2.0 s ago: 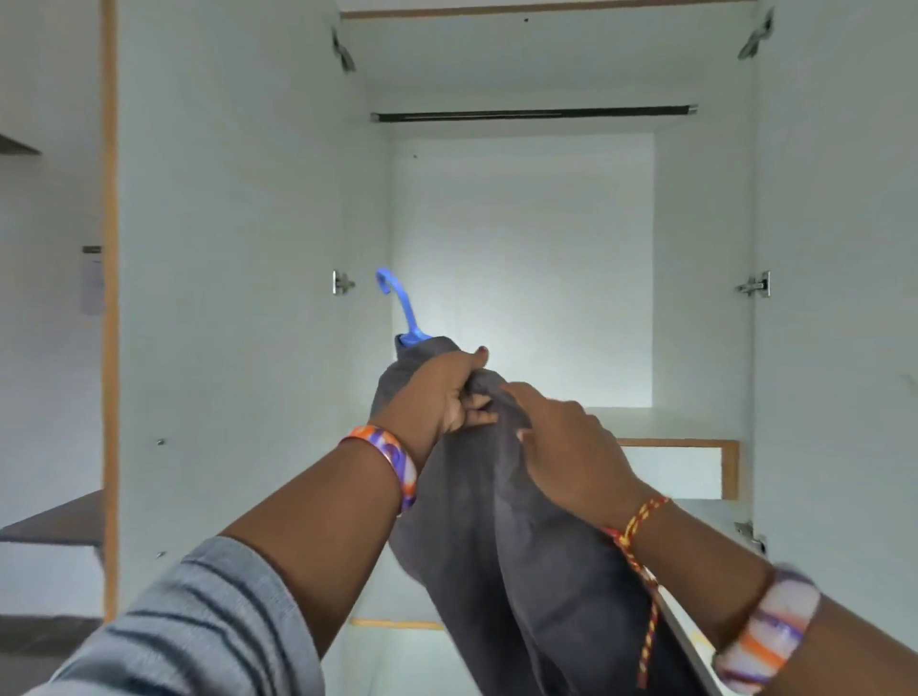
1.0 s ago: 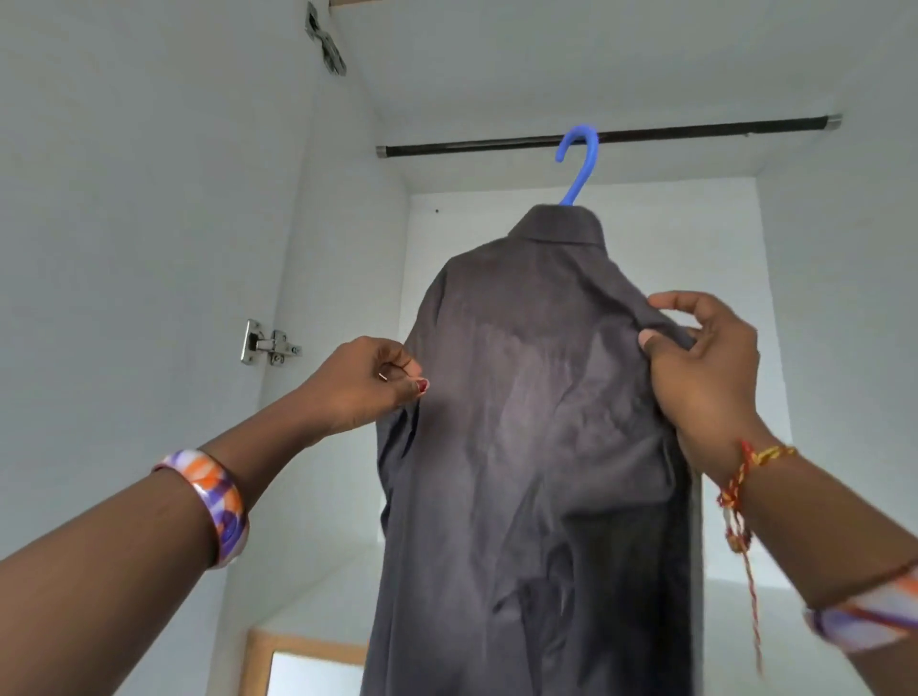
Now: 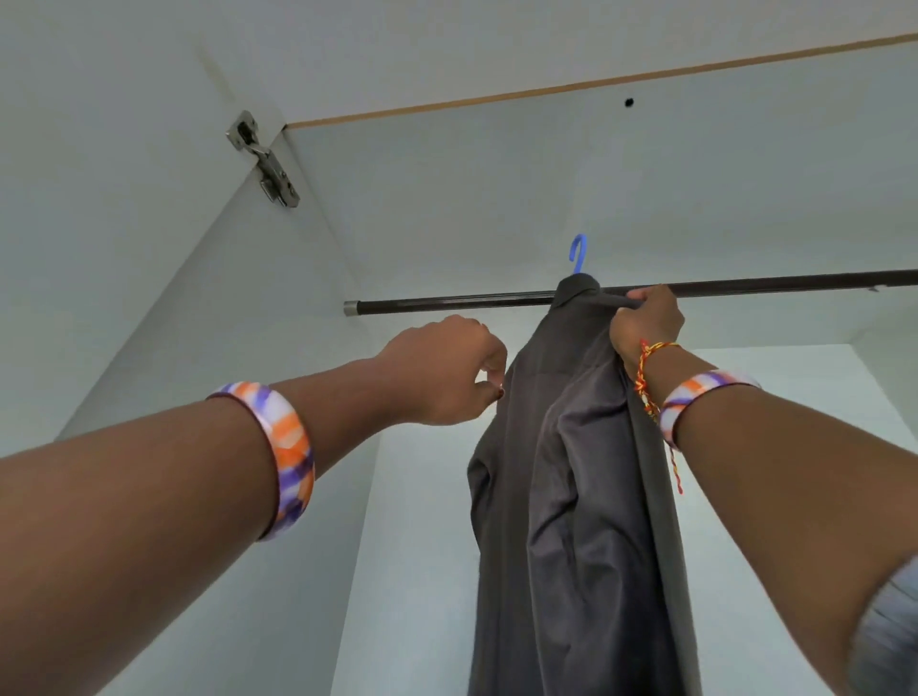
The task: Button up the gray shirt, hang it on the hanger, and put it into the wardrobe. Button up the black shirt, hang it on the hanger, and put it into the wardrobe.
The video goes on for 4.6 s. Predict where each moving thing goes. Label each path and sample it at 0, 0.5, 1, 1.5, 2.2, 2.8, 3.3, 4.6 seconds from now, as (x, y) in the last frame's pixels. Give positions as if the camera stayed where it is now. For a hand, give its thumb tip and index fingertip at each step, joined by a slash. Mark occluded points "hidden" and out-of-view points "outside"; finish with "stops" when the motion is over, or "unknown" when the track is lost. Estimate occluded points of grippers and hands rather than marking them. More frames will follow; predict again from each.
gray shirt: (574, 509) (571, 549) (332, 514) (231, 515) outside hidden hidden hidden
blue plastic hanger: (579, 264) (529, 311) (363, 311) (344, 311) hidden hidden hidden hidden
left hand: (502, 375)/(499, 371) (380, 394)/(381, 393) (245, 327)/(267, 334) (204, 313)/(208, 315) unknown
right hand: (629, 309)/(636, 295) (501, 324)/(514, 344) (323, 319)/(338, 330) (293, 303)/(299, 302) unknown

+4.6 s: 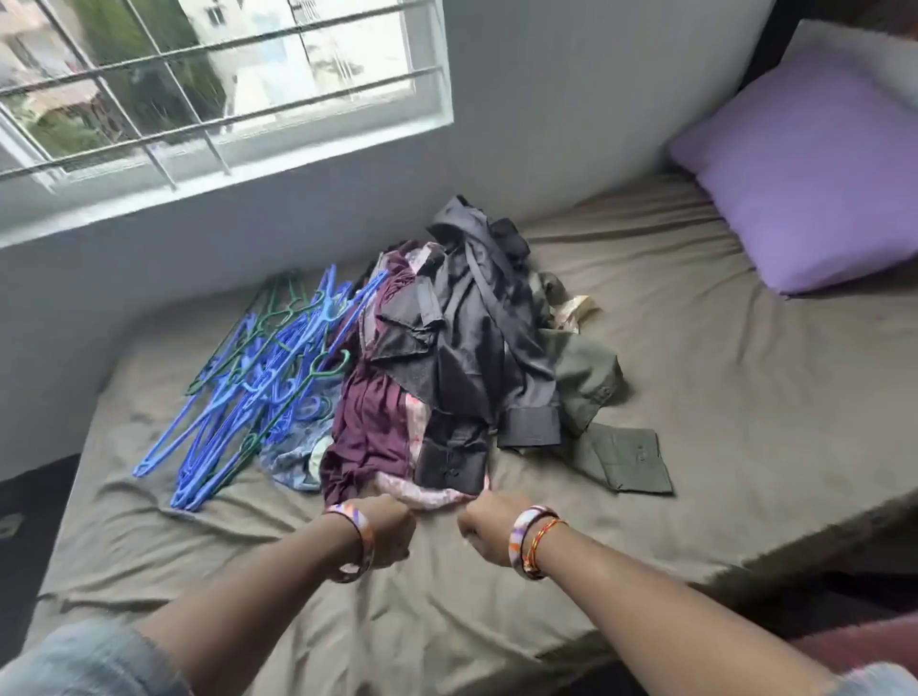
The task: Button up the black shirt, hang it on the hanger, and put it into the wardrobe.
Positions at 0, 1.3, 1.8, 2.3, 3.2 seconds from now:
black dotted shirt: (466, 337) (468, 334) (442, 400) (512, 481) (493, 521)
left hand: (407, 535)/(411, 528) (443, 334)/(451, 319) (407, 505)/(447, 498) (444, 427)/(467, 371) (508, 414)/(525, 407)
right hand: (480, 518)/(475, 516) (459, 400)/(464, 383) (484, 520)/(501, 509) (534, 624)/(589, 644) (526, 525)/(516, 507)

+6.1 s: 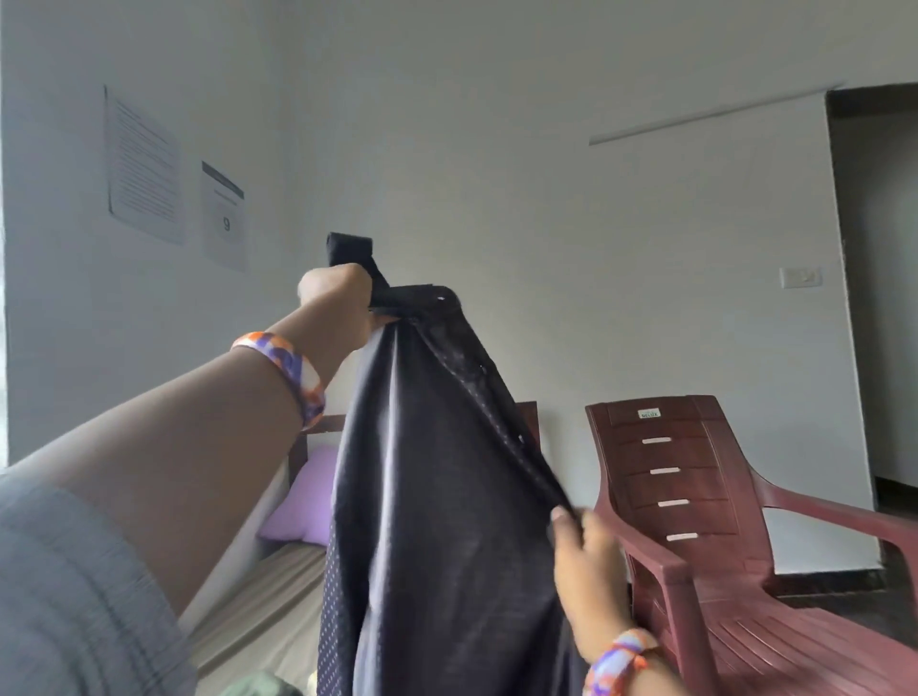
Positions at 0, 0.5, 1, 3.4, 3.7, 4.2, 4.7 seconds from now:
black dotted shirt: (445, 509) (499, 654) outside outside outside outside outside
right hand: (552, 506)/(550, 521) (730, 665)/(708, 633) outside outside outside outside outside

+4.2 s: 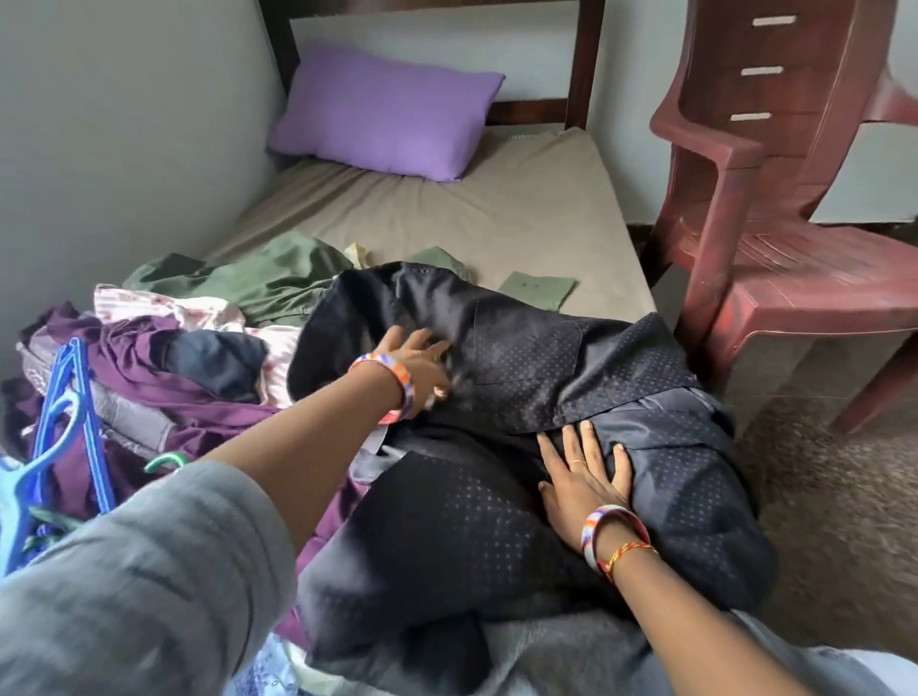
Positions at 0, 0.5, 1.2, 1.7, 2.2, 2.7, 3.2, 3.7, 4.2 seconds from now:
black dotted shirt: (502, 445) (496, 448) (513, 439) (516, 438) (515, 427) (512, 418) stops
left hand: (418, 390)/(448, 384) (444, 428)/(397, 426) (489, 401)/(486, 390) (483, 432)/(492, 412) (479, 398)/(486, 408) (469, 388)/(476, 392) (486, 409)/(493, 400) (511, 429)/(514, 419) (492, 413)/(500, 408)
right hand: (543, 474)/(542, 421) (543, 475)/(539, 421) (539, 456)/(542, 417) (502, 460)/(492, 443) (497, 407)/(490, 426) (499, 440)/(503, 419) (502, 438)/(507, 421) (501, 439)/(498, 435) (498, 434)/(492, 418)

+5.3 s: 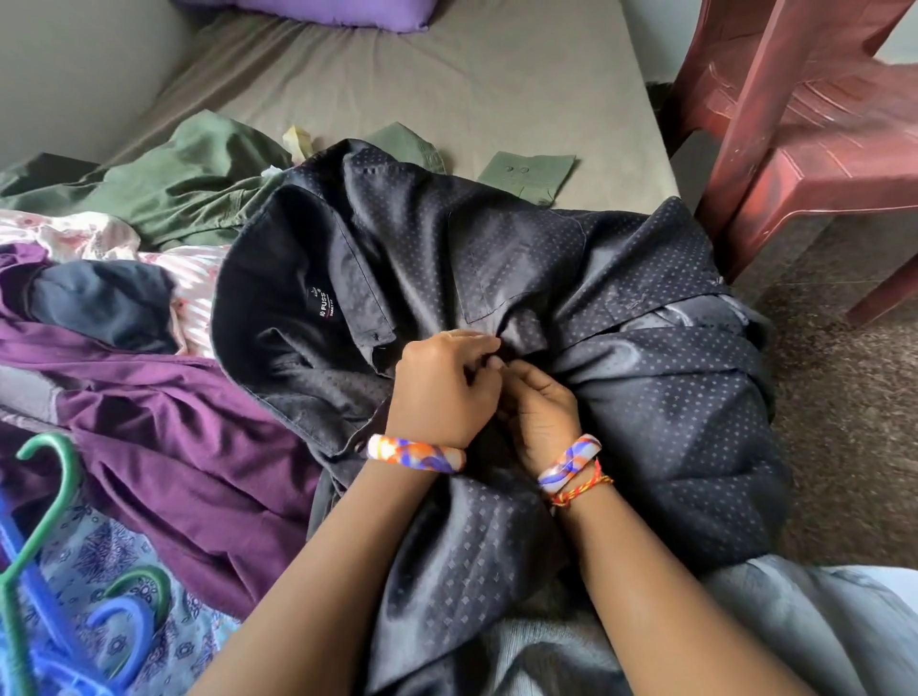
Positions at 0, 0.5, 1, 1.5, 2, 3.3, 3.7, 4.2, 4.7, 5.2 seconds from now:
black dotted shirt: (509, 337) (505, 350) (517, 377) (484, 356) (498, 364) (507, 370) (536, 372) (509, 364) (524, 374) (518, 333)
left hand: (488, 364)/(504, 347) (456, 331)/(469, 328) (461, 339)/(466, 316) (598, 324)/(598, 310) (661, 335)/(645, 319) (681, 387)/(650, 380) (714, 304)/(707, 292) (717, 307)/(692, 305) (726, 297)/(708, 269) (678, 245)/(699, 201)
right hand: (486, 362)/(484, 366) (480, 367)/(485, 379) (626, 371)/(619, 351) (669, 338)/(684, 322) (724, 351)/(740, 342) (773, 355)/(772, 356) (753, 429)/(744, 394) (706, 401)/(716, 391) (893, 330)/outside (722, 317)/(719, 304)

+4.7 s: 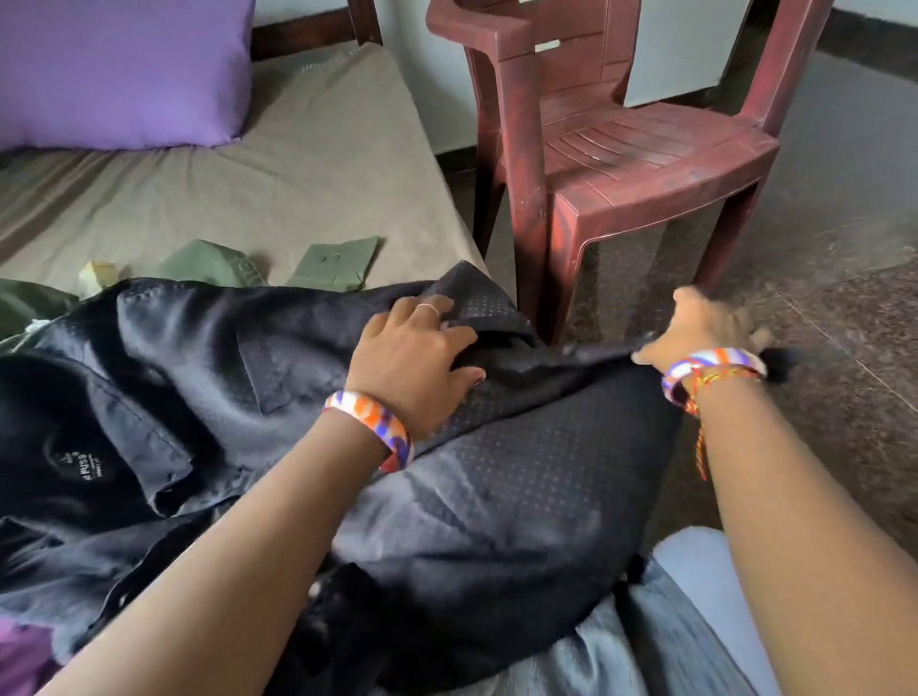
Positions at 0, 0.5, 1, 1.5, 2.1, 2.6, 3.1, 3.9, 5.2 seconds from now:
black dotted shirt: (337, 474) (310, 438) (376, 401) (397, 391) (379, 395) (384, 409) (384, 417) (361, 423) (419, 442)
left hand: (486, 355)/(477, 328) (446, 312)/(454, 269) (533, 307)/(538, 313) (538, 315)/(537, 317) (546, 322)/(550, 318) (541, 321)/(556, 325) (540, 348)/(539, 340) (505, 327)/(518, 337) (494, 289)/(486, 272)
right hand: (648, 338)/(670, 302) (505, 366)/(504, 353) (549, 366)/(541, 363) (544, 343)/(562, 338) (554, 334)/(581, 331) (546, 342)/(574, 339) (533, 343)/(547, 328) (524, 338)/(535, 318) (570, 379)/(556, 351)

